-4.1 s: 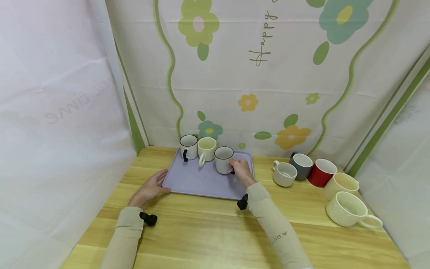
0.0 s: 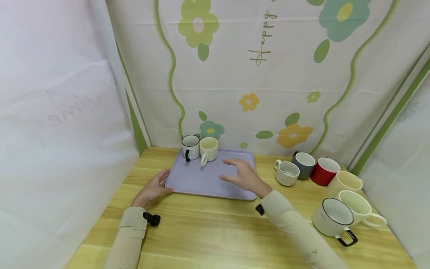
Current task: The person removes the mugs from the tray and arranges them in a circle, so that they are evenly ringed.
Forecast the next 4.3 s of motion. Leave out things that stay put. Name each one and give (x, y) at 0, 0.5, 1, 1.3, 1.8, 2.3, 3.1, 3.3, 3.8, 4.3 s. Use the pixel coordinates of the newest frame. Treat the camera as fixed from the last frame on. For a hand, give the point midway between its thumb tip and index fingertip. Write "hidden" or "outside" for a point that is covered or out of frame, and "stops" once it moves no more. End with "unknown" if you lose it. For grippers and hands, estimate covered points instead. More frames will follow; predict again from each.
cream mug with loop handle: (209, 149) (209, 149) (208, 151) (208, 159) (222, 175) (262, 189) (304, 204) stops
right hand: (221, 170) (202, 163) (204, 163) (208, 168) (229, 180) (269, 202) (302, 220) (300, 220) (299, 222) (297, 223)

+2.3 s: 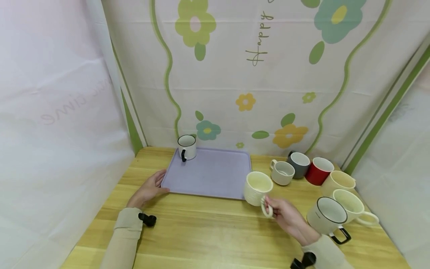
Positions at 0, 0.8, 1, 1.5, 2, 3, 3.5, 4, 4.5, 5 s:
cream mug with loop handle: (258, 188) (299, 203) stops
small white mug with black rim and handle: (187, 146) (187, 146) (187, 146) (187, 146) (187, 146) (187, 146) (187, 146) (187, 146) (183, 161) (212, 167)
right hand: (265, 201) (297, 218) (296, 218) (294, 220) (292, 222) (235, 185) (191, 161) (180, 157) (179, 172) (204, 174)

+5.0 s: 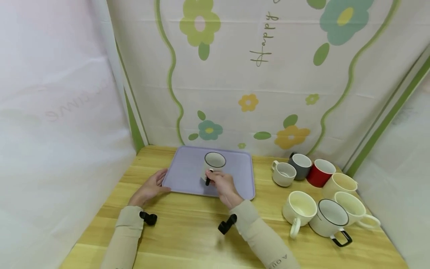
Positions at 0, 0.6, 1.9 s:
small white mug with black rim and handle: (214, 167) (262, 176) (283, 186)
right hand: (205, 174) (249, 187) (265, 189)

